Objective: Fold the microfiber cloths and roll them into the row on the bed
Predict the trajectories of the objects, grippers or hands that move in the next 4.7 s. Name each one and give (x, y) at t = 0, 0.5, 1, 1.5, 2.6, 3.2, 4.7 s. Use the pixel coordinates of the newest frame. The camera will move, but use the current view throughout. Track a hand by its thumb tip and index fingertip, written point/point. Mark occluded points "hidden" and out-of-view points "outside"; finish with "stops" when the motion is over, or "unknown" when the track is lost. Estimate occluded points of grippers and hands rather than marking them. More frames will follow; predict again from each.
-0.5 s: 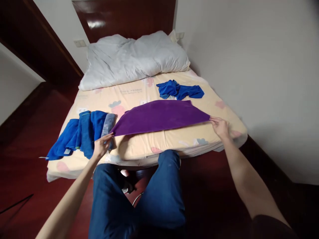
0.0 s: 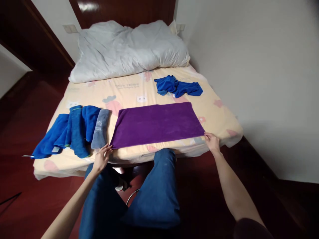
purple microfiber cloth: (157, 124) (158, 125) (165, 125) (163, 125) (155, 123) stops
left hand: (110, 150)/(114, 146) (110, 134)/(113, 131) (121, 113)/(119, 111) (119, 111)/(118, 110) (131, 119)/(129, 111) (127, 155)/(129, 146) (157, 133)/(159, 133)
right hand: (205, 136)/(203, 135) (200, 135)/(198, 131) (191, 136)/(190, 128) (190, 136)/(190, 128) (187, 109)/(189, 104) (186, 145)/(186, 138) (161, 141)/(159, 141)

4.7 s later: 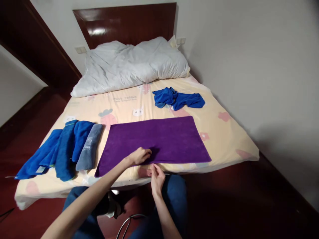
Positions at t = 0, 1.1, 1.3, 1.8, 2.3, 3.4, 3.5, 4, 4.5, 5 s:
purple microfiber cloth: (152, 141) (152, 142) (152, 142) (143, 143) (88, 127) (100, 195) (102, 201) (121, 135) (125, 142) (129, 143)
left hand: (149, 154)/(152, 153) (151, 117)/(151, 115) (150, 115)/(151, 115) (137, 94)/(136, 95) outside outside outside (36, 114)/(43, 105) (90, 165)/(92, 159) (94, 171)/(97, 165)
right hand: (153, 165)/(152, 164) (151, 167)/(152, 172) (151, 167)/(151, 167) (161, 172)/(162, 170) unknown

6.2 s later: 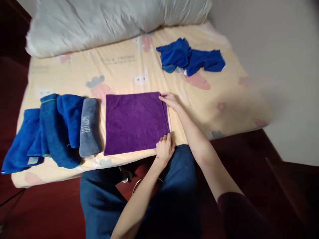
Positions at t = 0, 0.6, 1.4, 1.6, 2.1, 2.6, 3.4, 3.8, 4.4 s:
purple microfiber cloth: (136, 122) (137, 122) (139, 121) (139, 121) (139, 121) (138, 127) (139, 132) stops
left hand: (172, 142)/(170, 139) (175, 147)/(176, 145) (127, 154)/(131, 143) (115, 157)/(120, 146) (105, 160)/(114, 148) (106, 165)/(116, 154) (114, 168)/(121, 159) (110, 165)/(119, 156) (107, 165)/(118, 155)
right hand: (158, 98)/(160, 97) (162, 90)/(163, 91) (156, 101)/(157, 93) (156, 113)/(155, 104) (168, 145)/(173, 149) (169, 148)/(177, 148) (166, 158)/(158, 149) (175, 152)/(165, 149) (177, 152)/(168, 149)

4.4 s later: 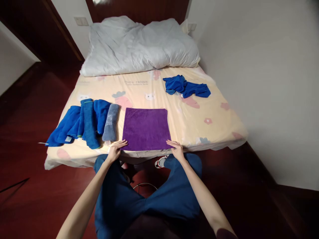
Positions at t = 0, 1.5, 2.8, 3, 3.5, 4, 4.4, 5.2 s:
left hand: (119, 150)/(128, 144) (123, 142)/(121, 146) (123, 142)/(122, 142) (122, 142)/(121, 141) (123, 144)/(123, 138) (128, 149)/(132, 141) (125, 146)/(131, 138) (125, 146)/(131, 139)
right hand: (173, 147)/(166, 143) (169, 138)/(174, 144) (167, 138)/(169, 139) (168, 138)/(170, 139) (173, 140)/(175, 134) (166, 146)/(162, 139) (167, 144)/(164, 138) (168, 144)/(163, 139)

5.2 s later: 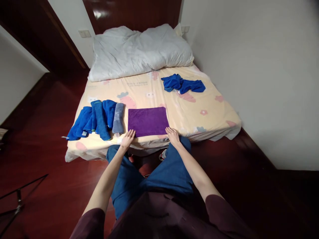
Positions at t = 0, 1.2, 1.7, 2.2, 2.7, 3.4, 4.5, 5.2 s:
purple microfiber cloth: (148, 121) (148, 126) stops
left hand: (131, 138)/(136, 132) (125, 141)/(130, 137) (128, 143)/(134, 139) (128, 138)/(128, 137) (128, 137)/(127, 136) (128, 137)/(127, 135) (129, 139)/(132, 134) (130, 140)/(135, 133)
right hand: (169, 134)/(164, 130) (172, 138)/(165, 134) (171, 138)/(166, 134) (170, 134)/(169, 133) (169, 133)/(169, 133) (169, 132)/(170, 134) (169, 138)/(165, 133) (167, 137)/(162, 132)

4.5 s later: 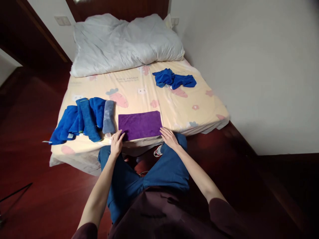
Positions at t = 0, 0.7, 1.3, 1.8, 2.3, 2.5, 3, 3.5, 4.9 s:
left hand: (122, 138)/(125, 133) (123, 140)/(128, 132) (121, 145)/(127, 136) (121, 140)/(122, 136) (120, 137)/(119, 135) (120, 136)/(120, 135) (124, 140)/(122, 139) (121, 141)/(120, 141) (121, 136)/(118, 134)

